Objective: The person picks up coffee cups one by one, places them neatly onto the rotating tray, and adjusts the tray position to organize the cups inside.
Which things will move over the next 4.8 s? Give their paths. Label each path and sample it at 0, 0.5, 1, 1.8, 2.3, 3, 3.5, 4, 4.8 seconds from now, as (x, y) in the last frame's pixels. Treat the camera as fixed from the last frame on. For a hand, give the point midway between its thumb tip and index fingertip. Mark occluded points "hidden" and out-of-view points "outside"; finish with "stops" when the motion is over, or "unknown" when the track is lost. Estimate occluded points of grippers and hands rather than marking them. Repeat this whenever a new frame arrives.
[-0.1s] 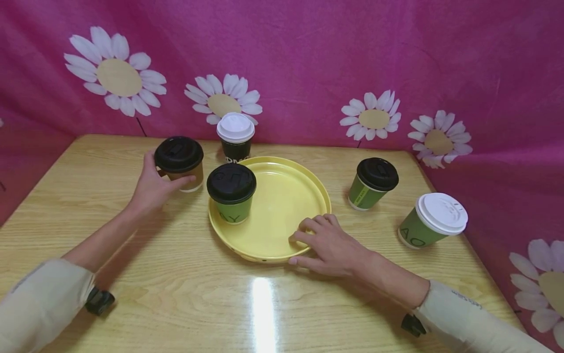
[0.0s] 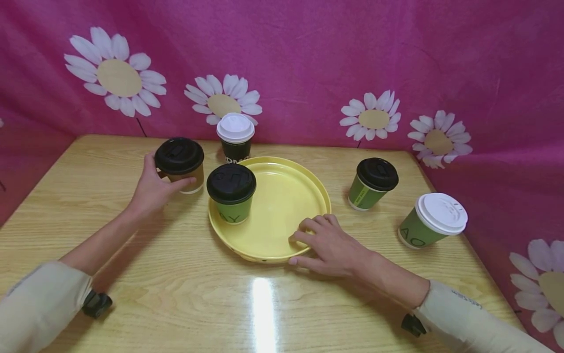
brown paper cup with black lid: (182, 166) (177, 171) (176, 182) (176, 199) (180, 211) (186, 217) (199, 220) (218, 221) (244, 222)
left hand: (188, 164) (183, 170) (184, 179) (183, 197) (190, 209) (196, 216) (208, 218) (223, 219) (247, 222)

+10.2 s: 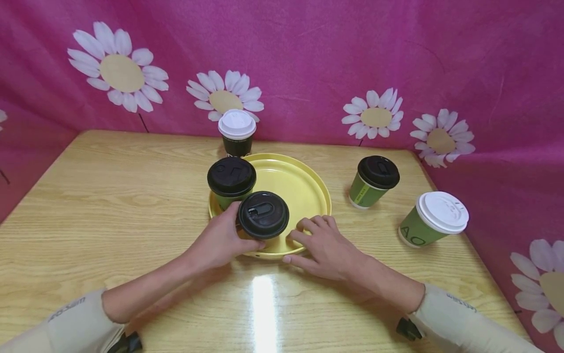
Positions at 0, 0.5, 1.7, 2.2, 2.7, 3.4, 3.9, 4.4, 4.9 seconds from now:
left hand: (263, 222) (261, 223) (241, 223) (242, 213) (257, 214) (275, 225) stops

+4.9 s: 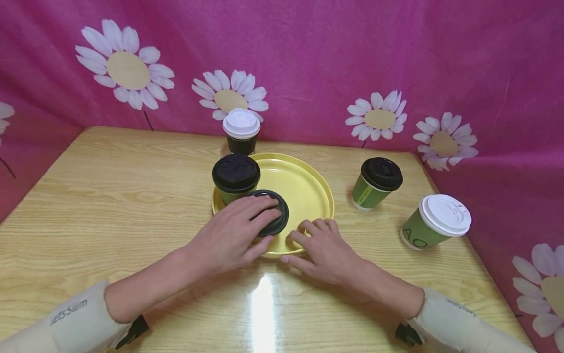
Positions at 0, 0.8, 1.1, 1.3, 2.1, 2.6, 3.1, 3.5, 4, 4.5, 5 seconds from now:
brown paper cup with black lid: (265, 219) (265, 219) (265, 219) (265, 219) (265, 219) (263, 217) (261, 217) (260, 216) (257, 214) (254, 212) (252, 210)
green paper cup with black lid: (237, 184) (237, 184) (237, 184) (237, 184) (237, 184) (237, 182) (238, 181) (238, 179) (239, 177) (240, 174) (241, 172)
left hand: (280, 223) (280, 223) (279, 223) (279, 222) (277, 223) (277, 222) (275, 221) (272, 221) (268, 219) (264, 217) (260, 216)
right hand: (290, 248) (295, 244) (301, 238) (306, 232) (309, 232) (308, 235) (307, 237) (307, 239) (304, 241) (300, 243) (298, 244)

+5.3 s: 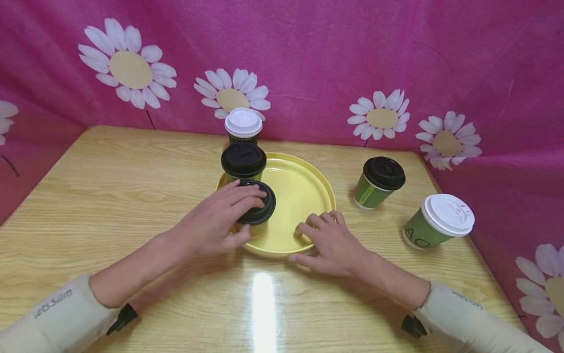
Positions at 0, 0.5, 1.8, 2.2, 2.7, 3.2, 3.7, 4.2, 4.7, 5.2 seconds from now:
brown paper cup with black lid: (252, 208) (250, 206) (246, 202) (245, 201) (244, 199) stops
green paper cup with black lid: (244, 170) (246, 167) (250, 163) (251, 162) stops
left hand: (259, 214) (258, 212) (251, 206) (251, 204) (248, 204) stops
right hand: (298, 244) (293, 248) (286, 250) (284, 250) (281, 251) (279, 250) (280, 250) (291, 248) stops

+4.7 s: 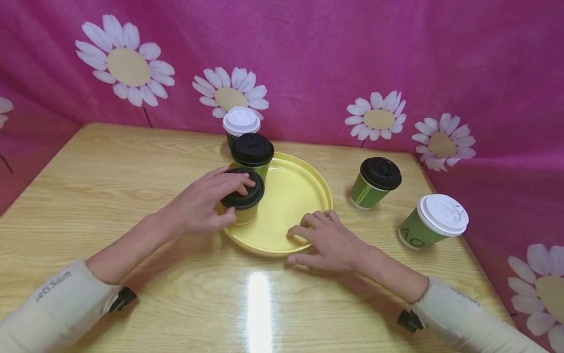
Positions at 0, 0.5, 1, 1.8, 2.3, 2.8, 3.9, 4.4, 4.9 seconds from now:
left hand: (247, 198) (244, 201) (244, 194) (219, 147) (226, 147) (231, 146) (235, 136) (238, 136) (241, 134)

